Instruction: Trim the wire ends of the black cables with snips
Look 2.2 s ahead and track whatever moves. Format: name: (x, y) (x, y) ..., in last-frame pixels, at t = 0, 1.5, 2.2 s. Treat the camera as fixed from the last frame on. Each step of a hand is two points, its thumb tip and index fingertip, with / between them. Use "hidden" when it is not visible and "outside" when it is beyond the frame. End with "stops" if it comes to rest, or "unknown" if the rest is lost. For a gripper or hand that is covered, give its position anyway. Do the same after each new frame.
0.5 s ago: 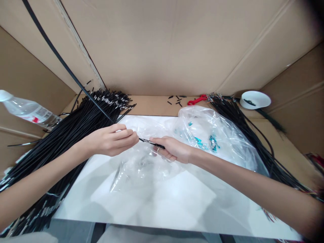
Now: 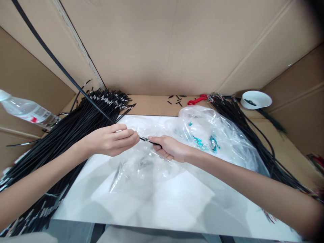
long black cable: (68, 75) (61, 79) (62, 136)
small black snips: (153, 143) (152, 138) (167, 141)
left hand: (134, 140)/(137, 140) (131, 134)/(137, 137) (126, 129)/(131, 129)
right hand: (148, 137)/(160, 146) (151, 137)/(166, 151) (165, 145)/(177, 152)

